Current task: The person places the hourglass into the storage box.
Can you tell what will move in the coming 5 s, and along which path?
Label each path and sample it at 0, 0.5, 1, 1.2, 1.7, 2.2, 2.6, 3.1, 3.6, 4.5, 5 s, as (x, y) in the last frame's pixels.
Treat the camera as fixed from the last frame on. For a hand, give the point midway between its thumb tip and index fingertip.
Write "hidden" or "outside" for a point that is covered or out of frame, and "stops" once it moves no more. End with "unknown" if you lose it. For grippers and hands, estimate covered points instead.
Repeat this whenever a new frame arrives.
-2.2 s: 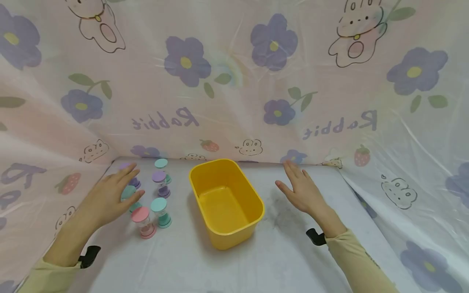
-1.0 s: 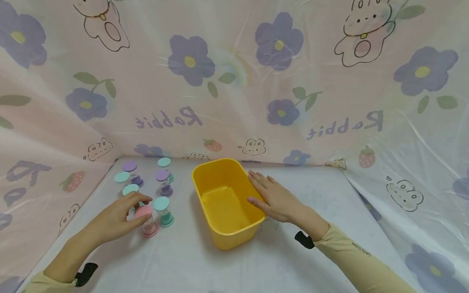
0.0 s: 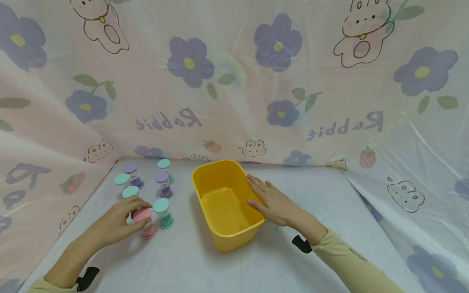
pink hourglass: (146, 224) (140, 217) (138, 200) (143, 191) (160, 172) (185, 161) (205, 160) (218, 172) (223, 179) (227, 185) (226, 185)
left hand: (150, 218) (144, 210) (142, 194) (146, 186) (164, 165) (190, 154) (211, 153) (224, 165) (230, 173) (232, 179) (233, 179)

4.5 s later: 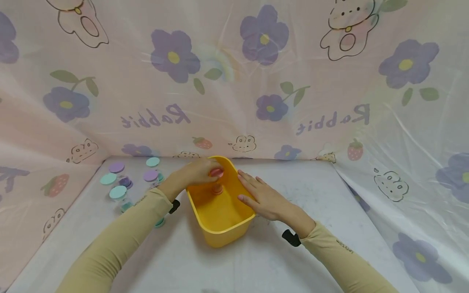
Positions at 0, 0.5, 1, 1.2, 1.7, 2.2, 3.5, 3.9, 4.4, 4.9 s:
teal hourglass: (159, 222) (159, 222) (159, 222) (159, 222) (159, 222) (159, 222) (146, 215) (145, 215) (146, 215) (147, 204)
left hand: (223, 176) (224, 175) (219, 170) (213, 166) (191, 161) (161, 171) (154, 207) (155, 207) (155, 207) (156, 195)

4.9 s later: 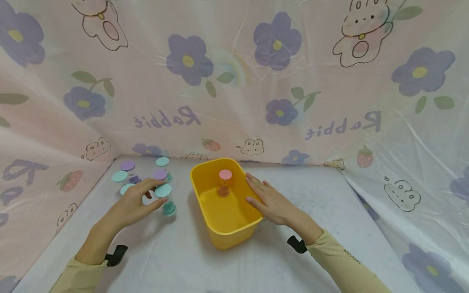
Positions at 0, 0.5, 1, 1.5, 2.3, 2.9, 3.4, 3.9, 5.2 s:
teal hourglass: (166, 200) (174, 185) (177, 175) (194, 169) (218, 178) (227, 185) (231, 190) stops
left hand: (166, 194) (173, 179) (178, 167) (194, 161) (222, 172) (230, 181) (235, 186) (234, 189) (231, 182)

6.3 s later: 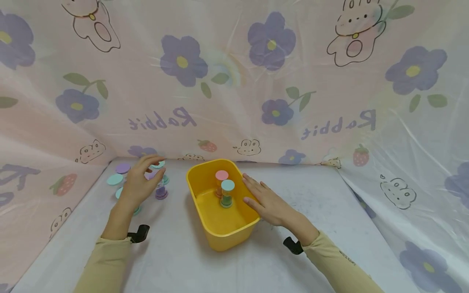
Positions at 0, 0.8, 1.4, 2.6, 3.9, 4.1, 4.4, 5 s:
purple hourglass: (160, 187) (159, 185) (159, 185) (161, 179) (176, 171) (181, 173) (190, 176) (211, 188)
left hand: (165, 166) (159, 176) (159, 178) (161, 172) (178, 163) (184, 166) (193, 169) (216, 183)

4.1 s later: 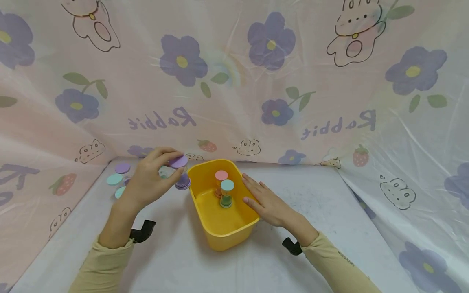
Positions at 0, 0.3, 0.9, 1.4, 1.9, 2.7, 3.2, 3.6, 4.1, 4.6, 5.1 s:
purple hourglass: (180, 173) (189, 176) (211, 188) (224, 197) (230, 201) (234, 204) stops
left hand: (183, 166) (192, 169) (215, 183) (229, 193) (234, 197) (240, 201) (240, 201) (239, 202) (238, 199) (224, 186) (188, 174)

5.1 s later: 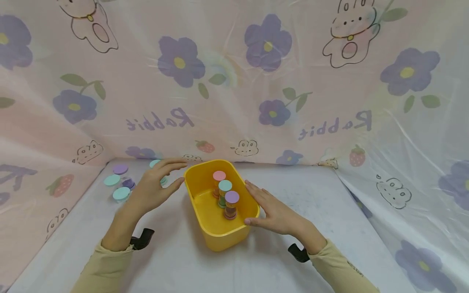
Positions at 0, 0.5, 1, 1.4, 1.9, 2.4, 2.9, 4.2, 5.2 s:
teal hourglass: (123, 196) (123, 196) (123, 196) (126, 202) (126, 201) (126, 203) (131, 195) (174, 181) (222, 199)
left hand: (186, 174) (150, 179) (131, 189) (127, 192) (126, 195) (126, 194) (132, 187) (176, 175) (226, 197)

